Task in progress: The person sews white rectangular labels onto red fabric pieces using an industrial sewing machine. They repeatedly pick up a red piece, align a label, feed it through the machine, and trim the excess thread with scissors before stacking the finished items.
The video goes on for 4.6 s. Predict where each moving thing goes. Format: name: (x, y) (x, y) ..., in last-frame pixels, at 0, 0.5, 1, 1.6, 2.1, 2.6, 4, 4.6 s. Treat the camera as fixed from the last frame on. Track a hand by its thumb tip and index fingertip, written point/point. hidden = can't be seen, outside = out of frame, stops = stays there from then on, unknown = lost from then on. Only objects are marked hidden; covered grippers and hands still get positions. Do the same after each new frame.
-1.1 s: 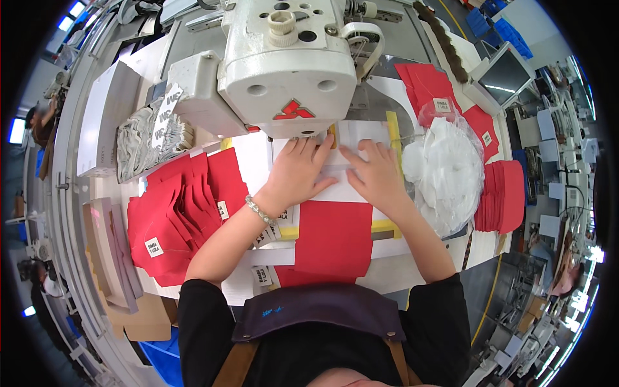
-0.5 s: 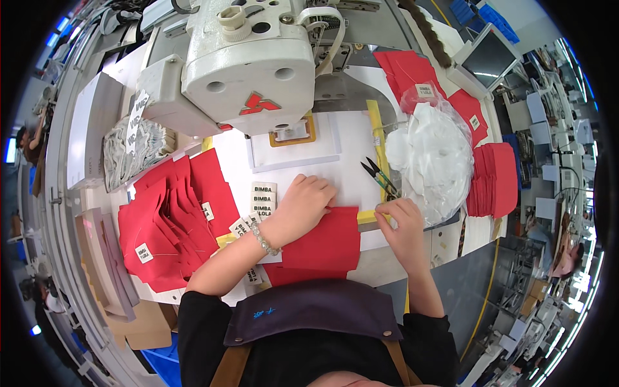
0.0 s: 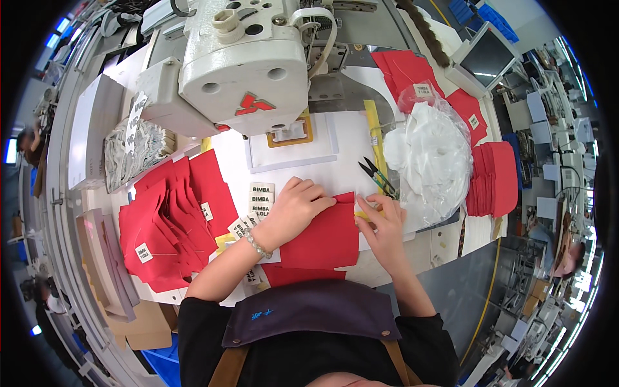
red fabric piece: (320, 236) (322, 245) (359, 159) (342, 140) (292, 139) stops
left hand: (318, 207)/(329, 203) (325, 223)/(329, 216) (333, 188)/(347, 167) (302, 176)/(309, 167) (264, 165)/(267, 155) (261, 175)/(256, 161) (255, 175)/(252, 170) (255, 175)/(252, 171)
right hand: (358, 222)/(359, 200) (354, 246)/(346, 232) (373, 184)/(379, 148) (360, 163)/(368, 115) (332, 147)/(324, 139) (329, 151)/(321, 144) (335, 167)/(332, 156) (332, 151)/(327, 128)

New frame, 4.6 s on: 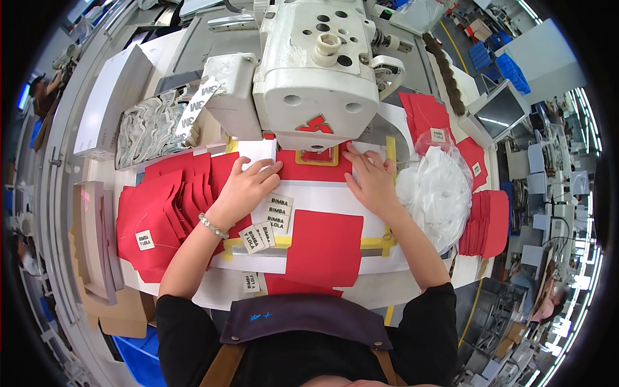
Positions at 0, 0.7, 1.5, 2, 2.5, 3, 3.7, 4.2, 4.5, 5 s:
white BIMBA Y LOLA label: (253, 239) (253, 239) (258, 239) (293, 199) (313, 159) (317, 154) stops
left hand: (272, 186)/(270, 182) (267, 189)/(280, 174) (250, 240)/(249, 229) (282, 198)/(274, 188) (301, 200)/(298, 173) (313, 198)/(309, 161) (308, 198)/(310, 161) (308, 198)/(310, 162) (306, 200)/(311, 165) (305, 201)/(309, 168)
right hand: (348, 177)/(348, 155) (350, 199)/(347, 177) (350, 201)/(349, 181) (310, 204)/(303, 188) (325, 158)/(324, 154) (325, 149)/(325, 145) (335, 154)/(329, 144) (344, 176)/(327, 167) (335, 179)/(324, 166) (332, 177)/(329, 160)

